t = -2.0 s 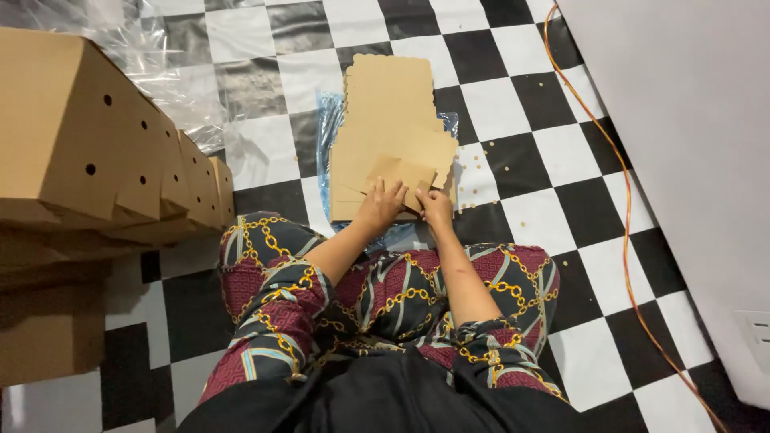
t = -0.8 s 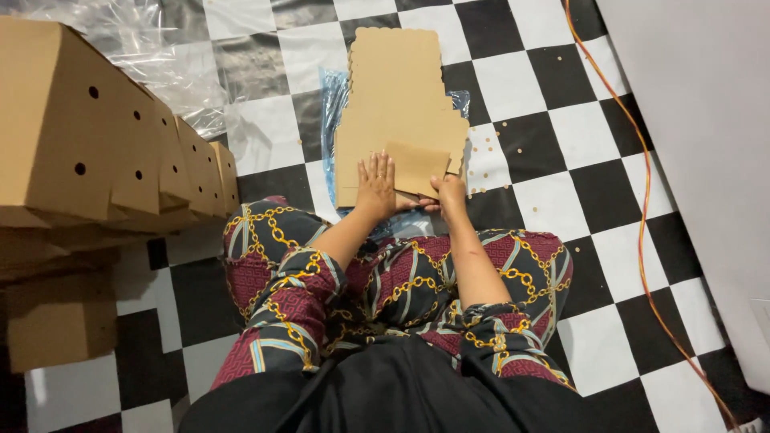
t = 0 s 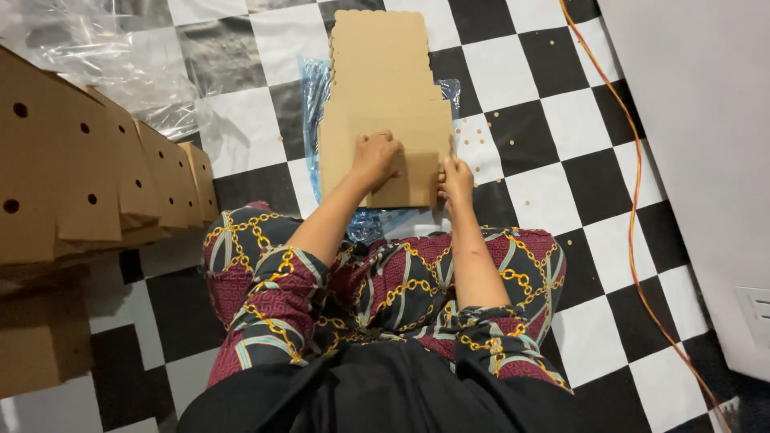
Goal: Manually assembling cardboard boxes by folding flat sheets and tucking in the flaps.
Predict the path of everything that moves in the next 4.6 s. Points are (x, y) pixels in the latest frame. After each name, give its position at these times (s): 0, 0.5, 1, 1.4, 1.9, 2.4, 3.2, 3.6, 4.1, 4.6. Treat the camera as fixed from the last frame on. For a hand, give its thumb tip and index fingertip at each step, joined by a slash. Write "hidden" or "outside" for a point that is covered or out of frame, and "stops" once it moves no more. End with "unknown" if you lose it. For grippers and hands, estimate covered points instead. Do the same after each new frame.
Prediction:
brown scalloped cardboard box blank: (401, 154) (396, 159) (398, 170) (397, 188) (391, 184) (397, 186) (396, 191) (399, 188) (399, 195) (398, 199)
left hand: (396, 176)/(399, 152) (434, 178)/(427, 198) (433, 206)/(430, 215) (387, 187)/(381, 183) (358, 162)/(345, 155) (383, 164)/(370, 152) (372, 156)/(373, 131) (369, 142)/(378, 119) (371, 145)/(377, 128) (371, 145)/(385, 138)
right hand: (444, 158)/(443, 162) (437, 165)/(446, 140) (419, 164)/(415, 143) (414, 164)/(421, 135) (413, 164)/(423, 137) (411, 165)/(422, 137) (418, 161)/(417, 136) (418, 143)/(413, 111) (415, 137)/(418, 133) (403, 149)/(396, 134)

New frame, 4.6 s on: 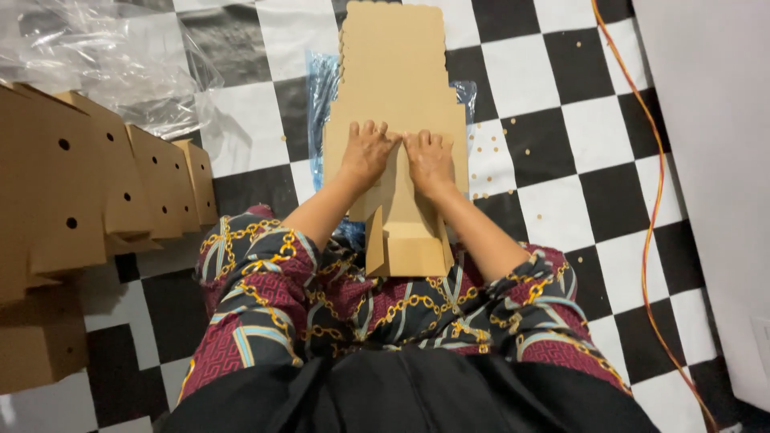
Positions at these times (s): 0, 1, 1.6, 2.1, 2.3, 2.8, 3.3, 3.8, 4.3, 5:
brown scalloped cardboard box blank: (404, 207) (407, 196) (407, 187) (411, 174) (411, 181) (407, 203) (404, 204) (412, 194) (399, 143) (381, 137)
left hand: (380, 149)/(395, 142) (375, 122)/(373, 123) (394, 130)/(382, 120) (384, 156)/(376, 144) (378, 154)/(374, 151) (375, 170)/(379, 168) (373, 170)/(377, 167) (364, 172)/(363, 170) (346, 127)/(349, 131) (403, 187)/(407, 170)
right hand: (413, 154)/(407, 138) (438, 125)/(436, 122) (446, 121)/(447, 119) (433, 162)/(441, 151) (433, 165)/(440, 161) (435, 177)/(426, 166) (430, 176)/(415, 167) (466, 163)/(463, 152) (436, 205)/(424, 191) (421, 198)/(412, 192)

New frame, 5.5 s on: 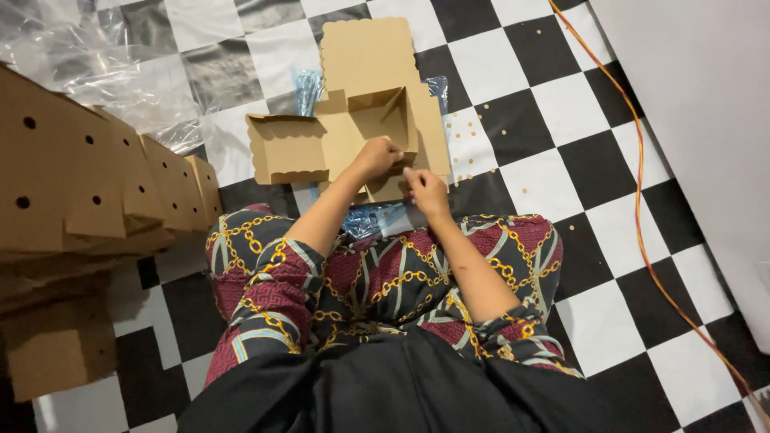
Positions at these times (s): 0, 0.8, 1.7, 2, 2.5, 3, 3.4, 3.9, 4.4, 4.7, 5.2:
brown scalloped cardboard box blank: (346, 141) (350, 157) (350, 154) (346, 156) (351, 143) (347, 144) (356, 143) (352, 146) (341, 149) (336, 152) (336, 160)
left hand: (402, 155)/(403, 155) (411, 152)/(413, 147) (416, 171)/(419, 165) (417, 146)/(418, 147) (430, 159)/(416, 158) (410, 172)/(402, 169) (365, 179)/(359, 176) (367, 181)/(364, 180) (382, 173)/(378, 172) (376, 174)/(378, 165) (380, 175)/(377, 156)
right hand: (404, 170)/(408, 177) (419, 154)/(422, 163) (419, 166)/(418, 154) (423, 172)/(418, 149) (426, 156)/(427, 154) (412, 166)/(412, 158) (423, 158)/(428, 161) (403, 165)/(402, 167) (389, 173)/(388, 167) (389, 176)/(406, 163) (381, 175)/(395, 161)

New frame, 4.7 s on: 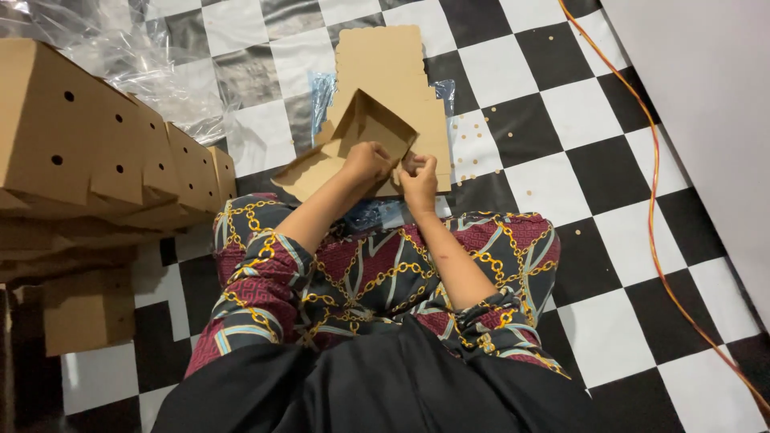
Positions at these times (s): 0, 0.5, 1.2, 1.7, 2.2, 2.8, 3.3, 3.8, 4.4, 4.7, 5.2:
brown scalloped cardboard box blank: (349, 147) (349, 155) (346, 157) (342, 164) (344, 164) (344, 155) (339, 125) (365, 129) (364, 141) (357, 126) (353, 145)
left hand: (386, 169)/(388, 160) (390, 170)/(387, 151) (382, 166)/(388, 155) (386, 168)/(387, 155) (393, 170)/(389, 156) (391, 175)/(389, 147) (373, 155)/(387, 123) (376, 171)/(384, 165) (362, 181)/(353, 183) (382, 171)/(371, 167) (381, 170)/(377, 177)
right hand: (398, 171)/(416, 159) (391, 171)/(406, 158) (392, 172)/(407, 160) (394, 172)/(400, 156) (394, 168)/(401, 158) (396, 181)/(398, 149) (405, 164)/(398, 139) (397, 170)/(395, 171) (428, 145)/(432, 128) (396, 159)/(398, 156) (387, 156)/(394, 157)

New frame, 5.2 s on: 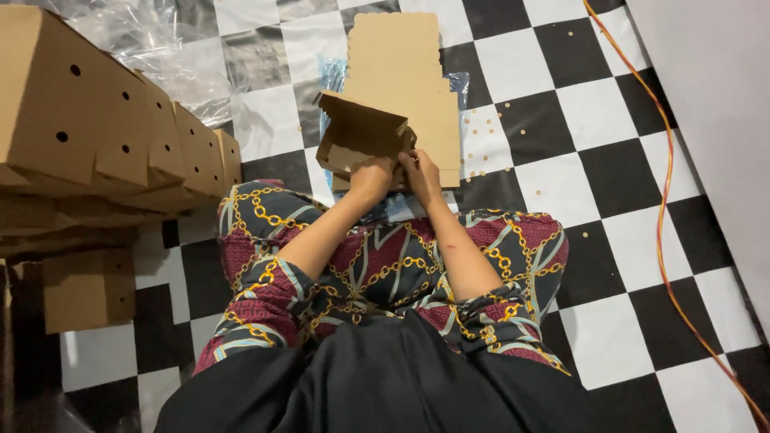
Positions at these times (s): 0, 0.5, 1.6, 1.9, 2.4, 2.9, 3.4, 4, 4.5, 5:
brown scalloped cardboard box blank: (363, 140) (361, 140) (364, 145) (362, 146) (363, 147) (365, 151) (374, 142) (390, 140) (393, 128) (372, 123)
left hand: (390, 166)/(386, 173) (392, 164)/(392, 160) (400, 169)/(406, 149) (397, 168)/(404, 150) (405, 169)/(399, 155) (398, 172)/(398, 158) (391, 174)/(388, 174) (390, 195)/(392, 196) (396, 196)/(397, 196) (429, 146)/(408, 149)
right hand: (397, 152)/(404, 153) (392, 170)/(405, 153) (398, 165)/(412, 155) (401, 166)/(413, 157) (400, 166)/(407, 159) (407, 181)/(408, 146) (396, 181)/(406, 172) (441, 151)/(441, 161) (423, 167)/(425, 160) (407, 168)/(408, 159)

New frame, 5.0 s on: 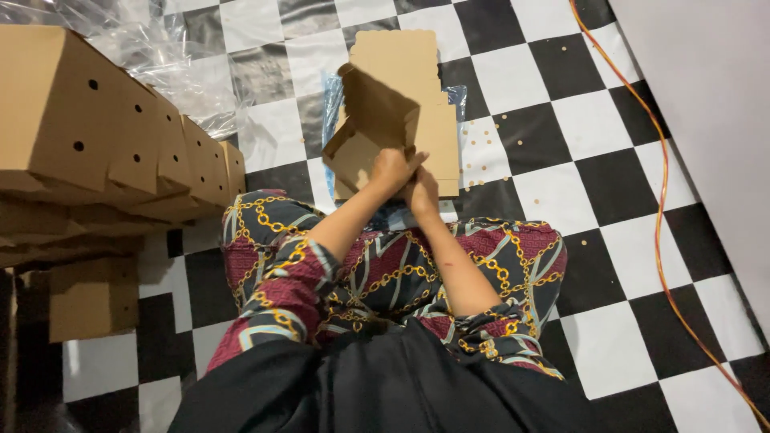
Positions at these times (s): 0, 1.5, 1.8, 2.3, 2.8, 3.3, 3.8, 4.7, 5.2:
brown scalloped cardboard box blank: (372, 135) (362, 153) (367, 154) (362, 162) (360, 145) (372, 146) (375, 151) (359, 156) (362, 157)
left hand: (427, 156)/(407, 159) (401, 176)/(389, 170) (406, 182)/(399, 172) (396, 184)/(391, 183) (391, 188)/(382, 187) (408, 171)/(400, 164) (391, 157)/(381, 160) (394, 163)/(390, 164) (398, 165)/(398, 160)
right hand: (406, 177)/(406, 169) (403, 173)/(405, 169) (408, 176)/(419, 162) (403, 177)/(405, 167) (388, 176)/(406, 156) (388, 168)/(414, 142) (407, 160)/(409, 161) stops

